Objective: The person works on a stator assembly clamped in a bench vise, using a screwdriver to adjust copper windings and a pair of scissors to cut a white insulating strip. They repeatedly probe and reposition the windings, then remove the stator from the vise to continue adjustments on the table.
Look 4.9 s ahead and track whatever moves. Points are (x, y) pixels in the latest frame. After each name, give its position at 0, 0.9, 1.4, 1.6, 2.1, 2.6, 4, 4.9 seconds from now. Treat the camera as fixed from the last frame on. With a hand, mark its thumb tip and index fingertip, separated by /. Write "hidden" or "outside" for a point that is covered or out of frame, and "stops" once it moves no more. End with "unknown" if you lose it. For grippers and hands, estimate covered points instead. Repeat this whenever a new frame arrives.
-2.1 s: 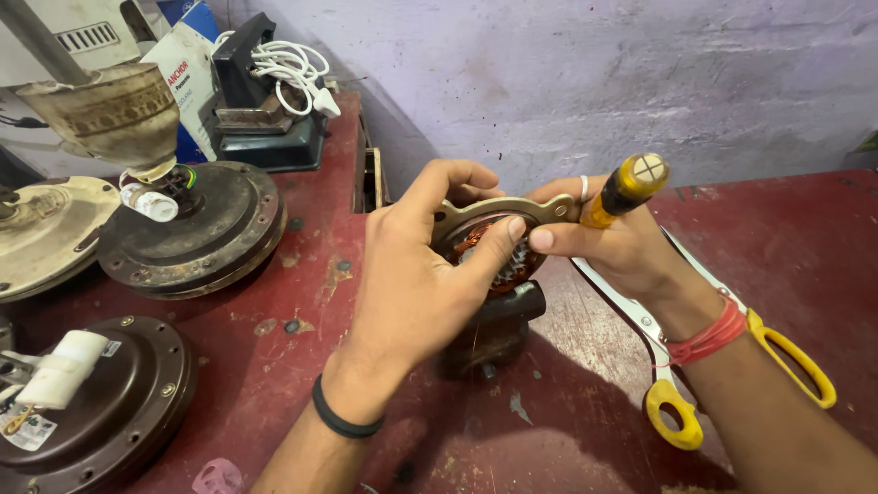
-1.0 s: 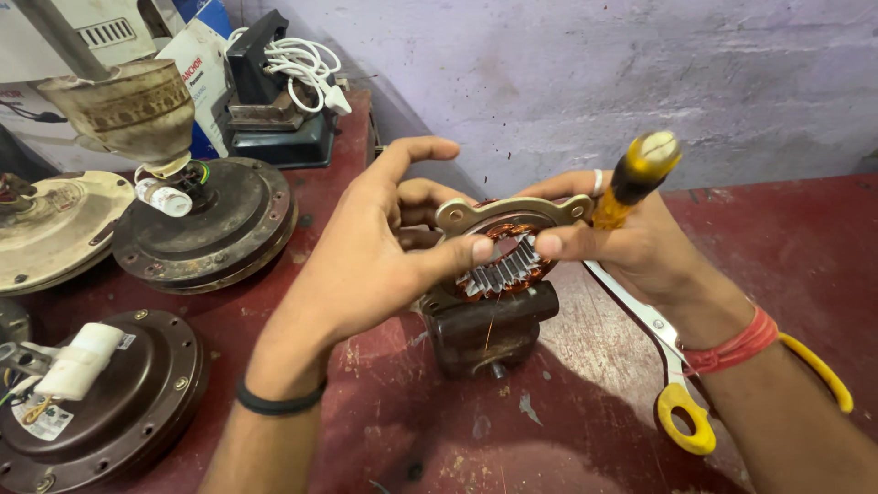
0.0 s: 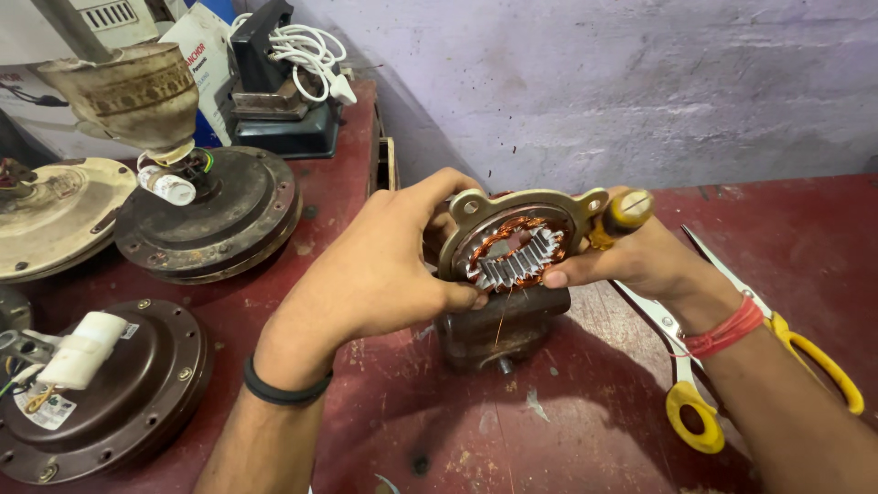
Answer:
yellow and black screwdriver: (606, 232) (621, 239) (626, 220) (625, 216) (627, 214) (623, 217) (612, 218) (596, 244)
left hand: (477, 301)/(483, 214) (537, 289)/(526, 199) (534, 281)/(532, 188) (536, 272)/(527, 184) (541, 246)/(532, 193) (504, 261)/(507, 200) (513, 247)/(503, 169) (501, 264)/(491, 174)
right hand: (549, 282)/(533, 236) (562, 254)/(543, 208) (570, 259)/(558, 223) (565, 254)/(562, 230) (563, 246)/(554, 220) (556, 251)/(550, 221) (564, 254)/(541, 210) (538, 286)/(509, 222)

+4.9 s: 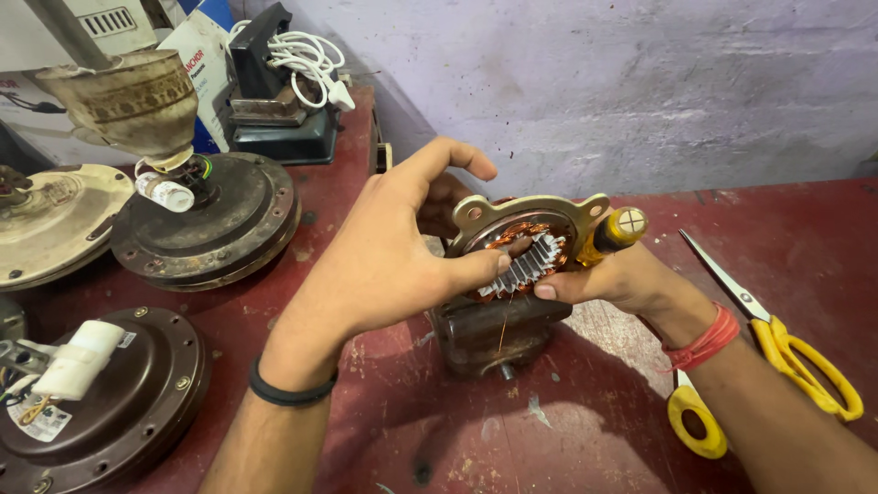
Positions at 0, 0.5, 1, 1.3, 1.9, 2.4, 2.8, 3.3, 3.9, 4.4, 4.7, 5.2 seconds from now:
round motor stator with copper windings: (519, 255) (515, 251) (518, 249) (513, 249) (513, 241) (508, 241) stops
yellow and black screwdriver: (594, 250) (591, 250) (604, 238) (604, 232) (778, 343) (745, 407) (694, 398) (699, 397) (688, 404) (686, 444) (799, 399) (662, 347)
left hand: (499, 270)/(489, 180) (498, 314)/(495, 183) (496, 326)/(506, 198) (515, 322)/(489, 206) (506, 295)/(482, 244) (507, 287)/(490, 252) (509, 291)/(489, 246) (505, 295)/(487, 254) (504, 297)/(486, 258) (503, 297)/(491, 257) (492, 324)/(445, 235) (451, 365)/(427, 299)
right hand: (536, 291)/(507, 227) (536, 291)/(506, 215) (540, 292)/(511, 229) (534, 287)/(515, 226) (744, 310)/(668, 300) (593, 338)/(596, 317) (569, 323)/(576, 303) (581, 326)/(580, 305) (574, 330)/(573, 318) (575, 355)/(575, 338) (654, 345)/(636, 336) (593, 343)/(583, 354)

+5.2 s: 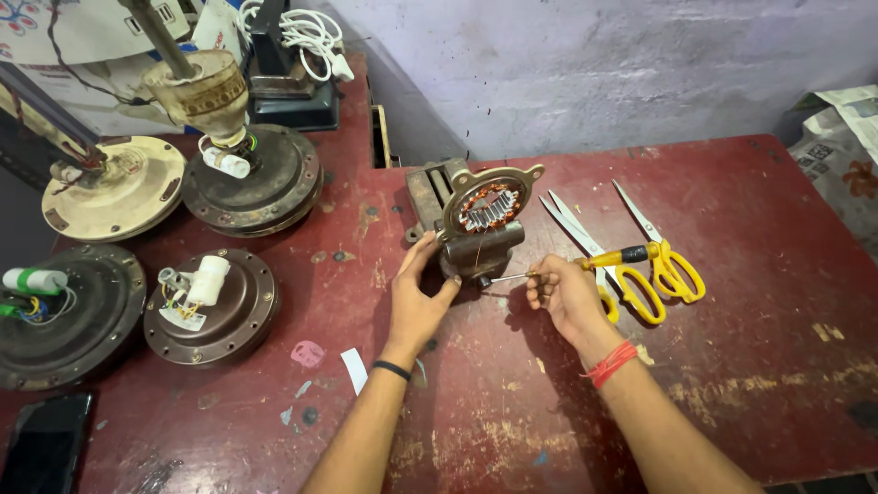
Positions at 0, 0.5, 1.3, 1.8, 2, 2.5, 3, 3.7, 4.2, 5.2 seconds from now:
yellow and black screwdriver: (583, 265) (548, 253) (552, 240) (553, 243) (550, 242) (520, 236) (497, 228) (576, 318) (579, 303) (579, 303)
left hand: (455, 279)/(437, 240) (455, 279)/(439, 241) (490, 281)/(452, 230) (491, 281)/(452, 230) (490, 281)/(451, 231) (477, 279)/(446, 235) (475, 276)/(442, 229) (457, 274)/(437, 232) stops
right hand: (542, 265)/(536, 272) (512, 268)/(516, 269) (524, 237)/(558, 222) (518, 231)/(558, 228) (513, 227)/(551, 226) (504, 243)/(514, 235) (480, 242)/(494, 229) (536, 269)/(550, 266) (484, 293)/(493, 293) (482, 285)/(485, 289)

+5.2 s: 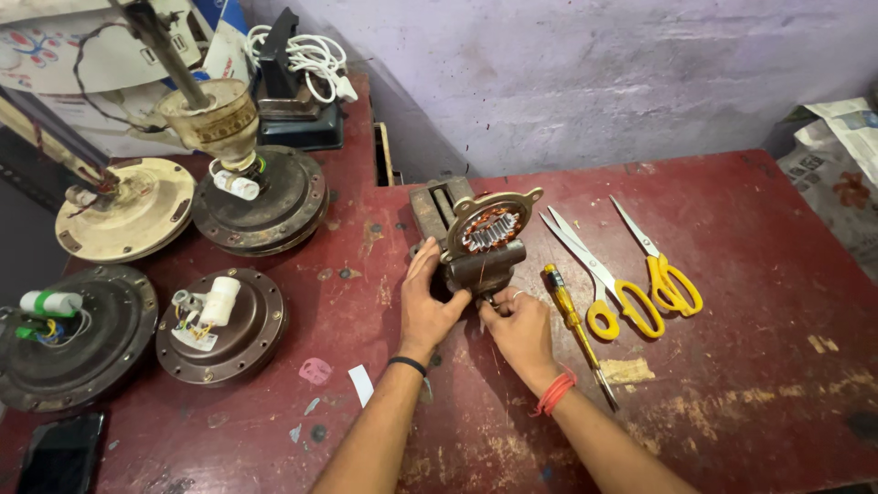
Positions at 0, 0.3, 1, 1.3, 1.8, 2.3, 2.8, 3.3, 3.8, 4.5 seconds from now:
round motor stator with copper windings: (491, 226) (491, 226) (500, 216) (496, 220) (479, 196) (448, 223) (472, 351) (492, 360) stops
left hand: (461, 291)/(439, 250) (460, 285)/(441, 240) (481, 197)/(489, 185) (476, 200)/(490, 189) (442, 174)/(458, 160) (383, 221)/(411, 196) (417, 339)/(446, 323) (459, 345)/(464, 368) (483, 338)/(473, 323) (480, 343)/(480, 328)
right hand: (485, 302)/(488, 306) (483, 300)/(486, 312) (490, 295)/(492, 303) (488, 297)/(491, 310) (489, 300)/(495, 311) (488, 300)/(497, 307) (542, 358)/(518, 344) (543, 366)/(531, 361) (530, 339)/(527, 324) (501, 336)/(497, 326)

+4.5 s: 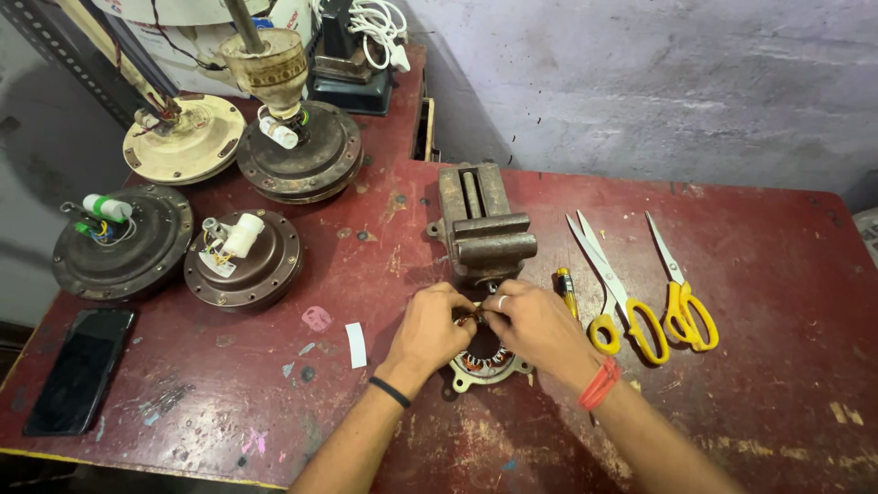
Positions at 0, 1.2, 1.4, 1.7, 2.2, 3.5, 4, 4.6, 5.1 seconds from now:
left hand: (469, 321)/(472, 307) (464, 321)/(461, 309) (468, 319)/(463, 307) (466, 318)/(466, 306) (467, 313)/(468, 308) (460, 323)/(458, 319) (449, 317)/(447, 314) (457, 327)/(448, 327) (455, 326)/(448, 327)
right hand: (489, 318)/(488, 308) (481, 320)/(488, 312) (482, 311)/(482, 307) (486, 314)/(481, 310) (487, 310)/(484, 308) (506, 326)/(511, 326) (518, 336)/(515, 332) (509, 333)/(510, 331) (503, 330)/(509, 325)

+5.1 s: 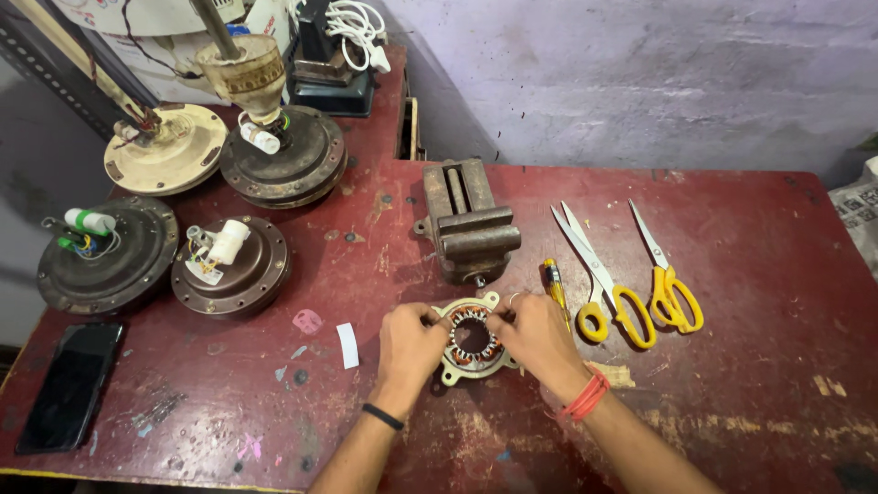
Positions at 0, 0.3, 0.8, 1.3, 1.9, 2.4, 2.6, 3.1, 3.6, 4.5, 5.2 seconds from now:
yellow and black screwdriver: (557, 295) (557, 295) (557, 295) (557, 295) (557, 295) (557, 295) (557, 295) (559, 304) (571, 267) (518, 306) (520, 277)
left hand: (444, 319)/(438, 321) (448, 321)/(433, 328) (445, 321)/(429, 327) (445, 331)/(432, 328) (440, 326)/(436, 310) (457, 329)/(444, 313) (457, 322)/(446, 310) (472, 298)/(466, 291) stops
right hand: (492, 321)/(498, 316) (499, 330)/(502, 324) (501, 331)/(502, 328) (507, 332)/(504, 327) (519, 347)/(515, 332) (535, 338)/(536, 327) (543, 339)/(550, 322) (566, 352)/(576, 340) (533, 302)/(530, 300) (491, 311)/(499, 303) (492, 294)/(499, 287)

